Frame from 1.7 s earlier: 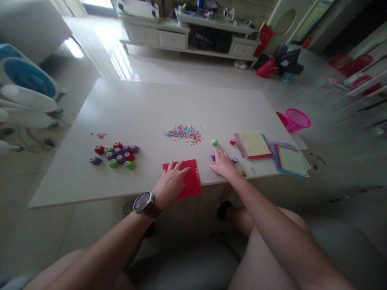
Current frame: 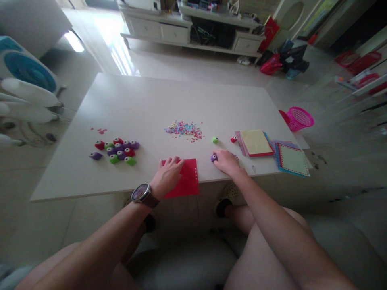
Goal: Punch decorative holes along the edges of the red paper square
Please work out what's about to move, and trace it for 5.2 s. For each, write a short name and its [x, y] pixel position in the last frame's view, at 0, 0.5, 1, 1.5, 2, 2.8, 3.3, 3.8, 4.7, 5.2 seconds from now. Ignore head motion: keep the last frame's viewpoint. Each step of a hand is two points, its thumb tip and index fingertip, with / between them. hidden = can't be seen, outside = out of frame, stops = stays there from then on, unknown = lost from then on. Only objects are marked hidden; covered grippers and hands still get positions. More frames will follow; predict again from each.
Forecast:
red paper square: [182, 177] [182, 182] stops
purple craft punch: [214, 158] [202, 164] [200, 166] [199, 167] [200, 166] [199, 166] [199, 167] stops
left hand: [179, 174]/[185, 165] [175, 177]/[180, 167] [176, 177]/[182, 166] [176, 177]/[182, 170] [176, 175]/[182, 173] [177, 174]/[183, 171] [178, 174]/[183, 170] [177, 174]/[183, 170] [178, 175]/[186, 171] [178, 176]/[189, 169]
right hand: [216, 159]/[213, 158] [204, 166]/[202, 165] [202, 168]/[200, 167] [201, 169]/[201, 167] [202, 167]/[201, 166] [202, 168]/[201, 166] [202, 169]/[201, 167] [202, 170]/[202, 168] [201, 171]/[199, 170] [202, 170]/[199, 170]

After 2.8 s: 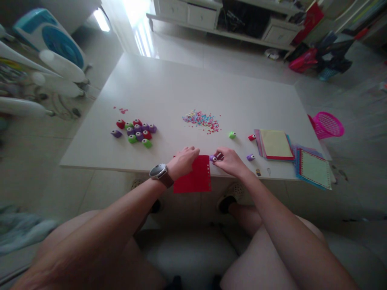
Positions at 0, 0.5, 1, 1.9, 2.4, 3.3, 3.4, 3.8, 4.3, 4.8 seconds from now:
left hand: [190, 164]/[196, 161] [190, 164]/[196, 161] [189, 164]/[196, 161] [191, 164]/[198, 162] [190, 166]/[201, 160] [198, 165]/[199, 163] [198, 165]/[199, 163] [208, 161]/[200, 162] [210, 160]/[201, 160] [204, 163]/[200, 161]

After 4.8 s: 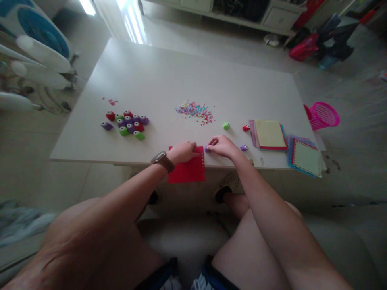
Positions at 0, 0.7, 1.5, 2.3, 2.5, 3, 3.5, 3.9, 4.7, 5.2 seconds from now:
purple craft punch: [208, 149] [216, 148] [215, 148] [188, 143] [169, 136] [160, 135] [151, 134] [144, 133] stops
green craft punch: [226, 126] [226, 126] [226, 126] [226, 126] [226, 126] [226, 126] [226, 126] [226, 126] [219, 137] [212, 144]
left hand: [197, 154]/[194, 153] [191, 159]/[192, 155] [191, 159]/[192, 154] [192, 146]/[191, 142] [169, 140]/[171, 136] [156, 137]/[159, 134] [160, 140]/[160, 137] [189, 155]/[192, 150] [184, 163]/[187, 153] [186, 165]/[191, 149]
right hand: [207, 149]/[207, 148] [217, 150]/[212, 145] [215, 152]/[210, 142] [199, 153]/[193, 145] [200, 153]/[195, 148] [205, 148]/[201, 148] [209, 145]/[206, 145] [210, 146]/[207, 144] [219, 142]/[215, 135] [216, 145]/[209, 143]

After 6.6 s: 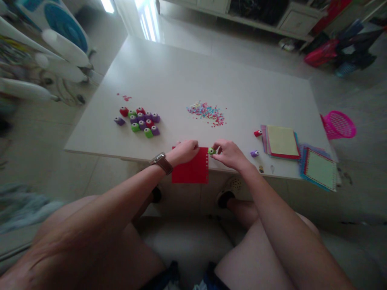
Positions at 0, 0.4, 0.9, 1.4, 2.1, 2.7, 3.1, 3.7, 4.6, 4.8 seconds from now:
green craft punch: [211, 151] [209, 152] [209, 152] [208, 154] [208, 155] [209, 154] [211, 151] [219, 147] stops
left hand: [196, 148]/[196, 153] [197, 149]/[196, 153] [198, 149]/[197, 152] [198, 151]/[199, 153] [208, 149]/[200, 152] [210, 152]/[202, 150] [206, 150]/[200, 152] [196, 161]/[196, 152] stops
right hand: [213, 155]/[213, 153] [212, 155]/[210, 154] [212, 156]/[209, 154] [210, 152]/[209, 154] [209, 153]/[208, 154] [206, 154]/[208, 154] [212, 151]/[212, 151] [222, 149]/[218, 146] [220, 149]/[216, 141] [223, 151]/[216, 145]

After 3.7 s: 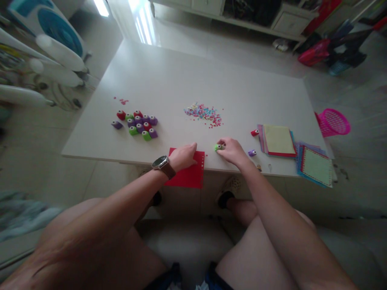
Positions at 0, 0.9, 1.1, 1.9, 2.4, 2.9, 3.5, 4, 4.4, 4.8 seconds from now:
red paper square: [186, 168] [185, 168] [187, 164] [189, 158] [189, 158] [190, 158] [190, 161] [190, 162] [191, 165] [192, 166]
green craft punch: [217, 147] [218, 147] [217, 148] [175, 134] [167, 130] [158, 126] stops
red craft punch: [255, 133] [255, 133] [255, 133] [255, 133] [255, 133] [255, 133] [255, 133] [255, 133] [255, 133] [239, 137]
left hand: [195, 162]/[195, 153] [194, 162]/[195, 154] [195, 160]/[198, 153] [175, 134]/[177, 130] [178, 135]/[180, 132] [188, 141]/[190, 137] [196, 154]/[199, 147] [196, 155]/[198, 149] [197, 157]/[199, 151] [197, 157]/[198, 153]
right hand: [220, 149]/[216, 146] [218, 149]/[214, 142] [221, 151]/[214, 145] [208, 149]/[201, 143] [217, 147]/[211, 145] [217, 147]/[213, 148] [222, 146]/[217, 146] [238, 142]/[236, 138] [259, 140]/[260, 128] [240, 140]/[237, 138]

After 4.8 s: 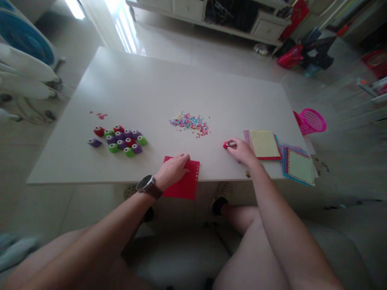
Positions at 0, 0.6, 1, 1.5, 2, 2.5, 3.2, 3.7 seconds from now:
red craft punch: [227, 145] [210, 160] [205, 158] [204, 158] [201, 161] stops
left hand: [186, 169]/[187, 165] [186, 172]/[186, 165] [186, 170]/[189, 162] [187, 163]/[190, 166] [188, 162]/[190, 165] [188, 161]/[190, 163] [188, 163]/[191, 161] [192, 166]/[190, 165]
right hand: [227, 148]/[225, 146] [212, 161]/[210, 161] [206, 160]/[205, 154] [202, 158]/[202, 154] [201, 165]/[202, 158] [201, 167]/[202, 160] [200, 164]/[200, 161] [201, 162]/[199, 162]

